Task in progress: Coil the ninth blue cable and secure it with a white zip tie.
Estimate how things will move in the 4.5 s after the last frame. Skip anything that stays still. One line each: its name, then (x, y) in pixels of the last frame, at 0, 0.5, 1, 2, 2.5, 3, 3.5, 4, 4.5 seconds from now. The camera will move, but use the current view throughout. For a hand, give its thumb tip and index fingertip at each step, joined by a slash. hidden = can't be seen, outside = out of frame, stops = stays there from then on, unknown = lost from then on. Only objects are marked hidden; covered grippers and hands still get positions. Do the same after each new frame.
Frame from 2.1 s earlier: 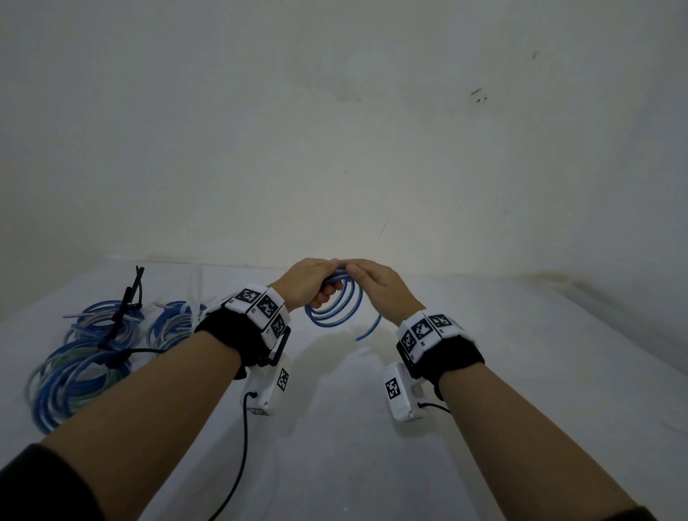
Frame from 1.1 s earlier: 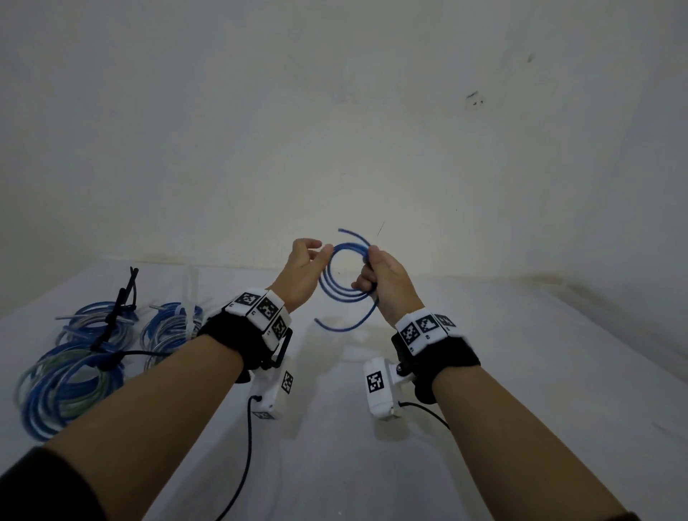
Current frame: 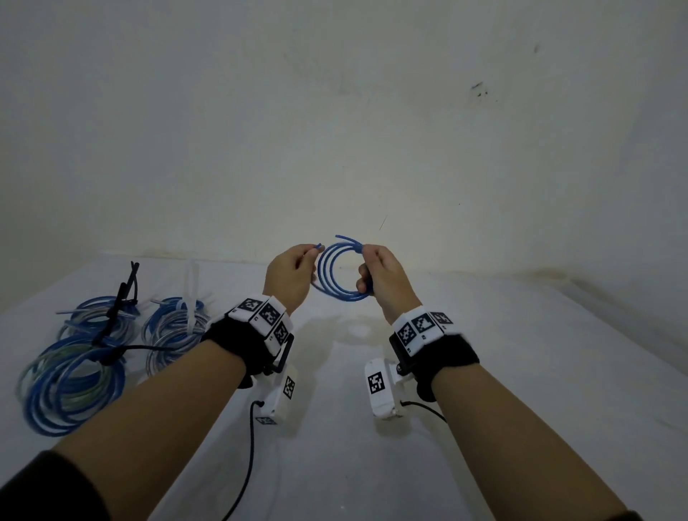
small blue cable coil: (344, 271) (347, 285) (354, 297) (382, 303) (518, 333) (633, 380) (609, 373) (457, 321) (351, 295)
white zip tie: hidden hidden hidden hidden hidden hidden hidden (525, 274) (381, 255)
left hand: (309, 246)/(320, 244) (328, 252)/(336, 235) (346, 267)/(342, 277) (379, 267)/(382, 282) (514, 293)/(519, 313) (620, 331)/(627, 354) (601, 327)/(605, 348) (450, 278)/(454, 305) (342, 255)/(344, 275)
right hand: (366, 249)/(357, 252) (354, 254)/(347, 266) (360, 258)/(357, 255) (398, 267)/(398, 273) (542, 291)/(534, 301) outside/(682, 435) (665, 405)/(670, 409) (511, 280)/(515, 281) (367, 271)/(366, 268)

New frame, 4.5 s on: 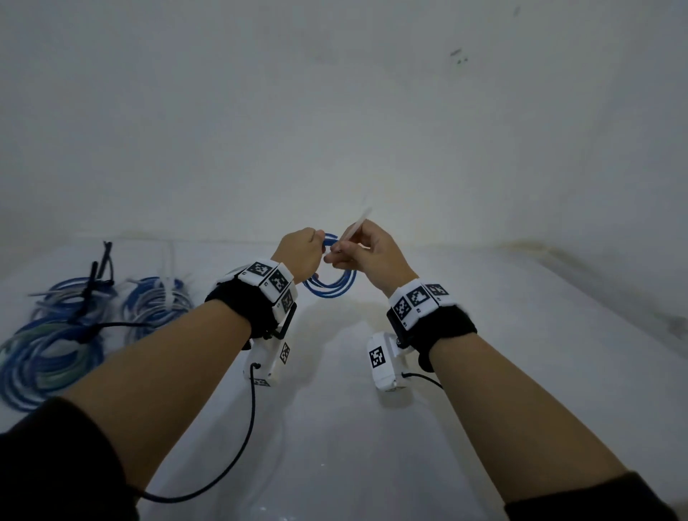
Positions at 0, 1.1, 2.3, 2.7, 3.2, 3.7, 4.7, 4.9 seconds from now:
small blue cable coil: (329, 267) (265, 261) (264, 262) (267, 269) (279, 278) (288, 273) (245, 271) (231, 281)
white zip tie: (356, 226) (275, 223) (287, 236) (291, 240) (306, 235) (302, 236) (248, 234) (237, 243)
left hand: (319, 227)/(321, 248) (263, 221)/(269, 219) (274, 232)/(278, 235) (278, 234)/(284, 235) (286, 236)/(296, 245) (292, 237)/(299, 238) (247, 234)/(247, 232) (211, 243)/(234, 242)
right hand: (343, 242)/(342, 239) (286, 224)/(284, 222) (286, 221)/(285, 222) (292, 227)/(290, 228) (324, 219)/(315, 221) (303, 220)/(298, 229) (250, 228)/(249, 242) (230, 250)/(234, 253)

